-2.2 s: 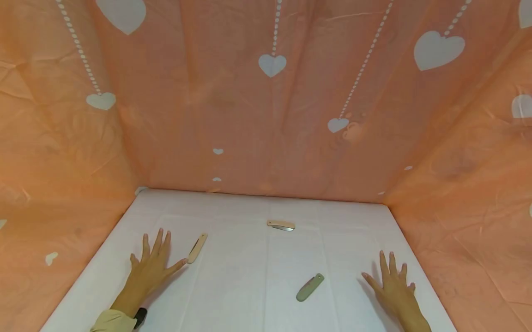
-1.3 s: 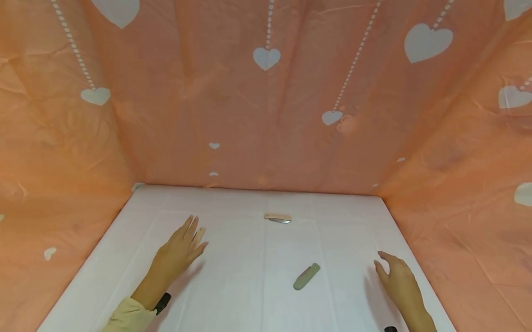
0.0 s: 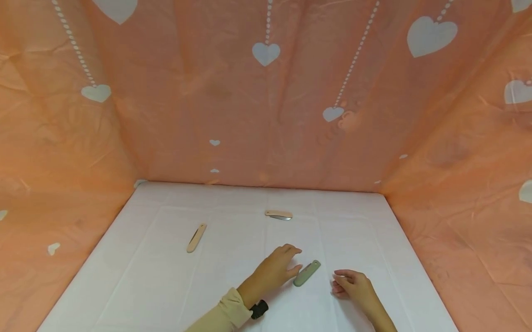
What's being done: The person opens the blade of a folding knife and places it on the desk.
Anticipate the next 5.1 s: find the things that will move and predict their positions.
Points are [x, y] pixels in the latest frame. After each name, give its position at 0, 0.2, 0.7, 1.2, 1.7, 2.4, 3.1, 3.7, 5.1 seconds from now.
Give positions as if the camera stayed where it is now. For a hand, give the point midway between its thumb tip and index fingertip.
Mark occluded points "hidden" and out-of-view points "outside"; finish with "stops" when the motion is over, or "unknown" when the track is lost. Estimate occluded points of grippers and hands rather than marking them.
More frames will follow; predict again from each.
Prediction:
green folding knife: [307, 273] [307, 273] [309, 270] [310, 269] [306, 265] [301, 249] [293, 242] [293, 242] [287, 240]
left hand: [299, 259] [304, 264] [306, 274] [306, 275] [303, 272] [296, 253] [292, 244] [290, 244] [282, 244]
right hand: [331, 275] [327, 276] [320, 276] [314, 270] [307, 265] [302, 251] [293, 246] stops

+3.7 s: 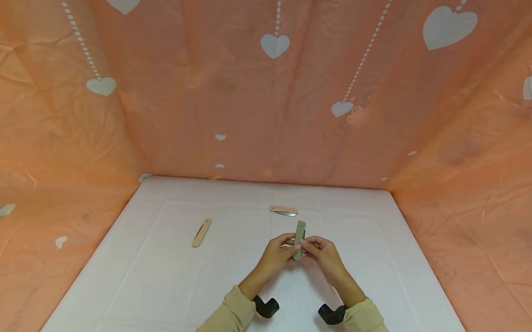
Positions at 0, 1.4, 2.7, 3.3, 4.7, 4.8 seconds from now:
green folding knife: [299, 240] [293, 237] [288, 228] [287, 234] [280, 231] [280, 231]
left hand: [297, 242] [288, 242] [273, 232] [271, 233] [268, 229] [268, 228]
right hand: [298, 243] [296, 244] [303, 236] [303, 237] [291, 233] [290, 232]

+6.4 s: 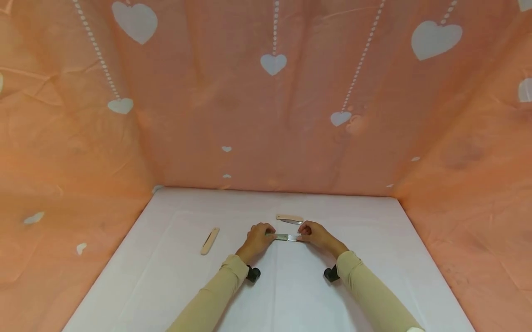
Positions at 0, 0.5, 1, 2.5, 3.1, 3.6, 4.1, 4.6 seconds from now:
peach folding knife: [290, 219] [290, 219] [292, 220] [295, 202] [287, 208] [284, 211] [281, 216] [279, 216]
left hand: [272, 234] [274, 217] [282, 219] [291, 208] [286, 204] [283, 205] [275, 206] [266, 208]
right hand: [296, 236] [303, 225] [299, 224] [299, 197] [289, 202] [291, 203] [298, 205] [298, 206]

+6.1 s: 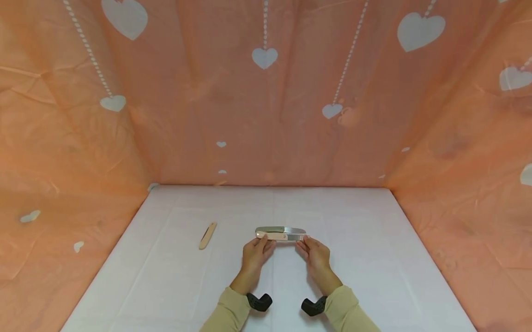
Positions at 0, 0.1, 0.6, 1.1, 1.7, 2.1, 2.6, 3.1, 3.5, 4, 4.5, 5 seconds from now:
left hand: [265, 237] [265, 239] [263, 244] [263, 243] [263, 244] [263, 244] [264, 244] [264, 246] [246, 236] [207, 229] [199, 238] [209, 240]
right hand: [301, 238] [301, 238] [299, 239] [299, 240] [297, 241] [297, 242] [297, 242] [298, 243] [293, 240] [252, 238] [224, 240] [223, 236]

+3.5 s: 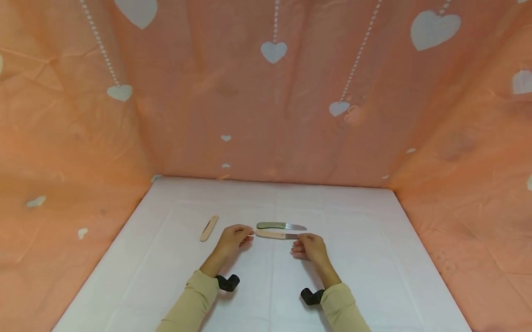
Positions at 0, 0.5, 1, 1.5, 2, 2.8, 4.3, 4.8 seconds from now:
peach folding knife: [209, 229] [209, 229] [211, 228] [218, 230] [221, 227] [233, 220] [266, 214] [270, 213]
left hand: [248, 231] [210, 223] [201, 230] [211, 233] [216, 235] [223, 227] [254, 222] [256, 221]
right hand: [294, 237] [254, 232] [227, 233] [225, 230] [224, 231] [232, 224] [266, 221] [271, 222]

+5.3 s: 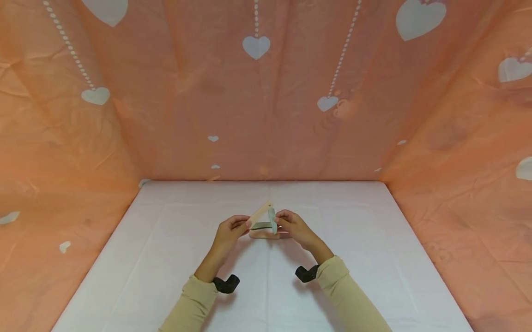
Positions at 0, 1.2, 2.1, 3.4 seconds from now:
peach folding knife: [264, 211] [274, 210] [275, 216] [275, 217]
left hand: [247, 221] [254, 217] stops
right hand: [271, 220] [286, 216] stops

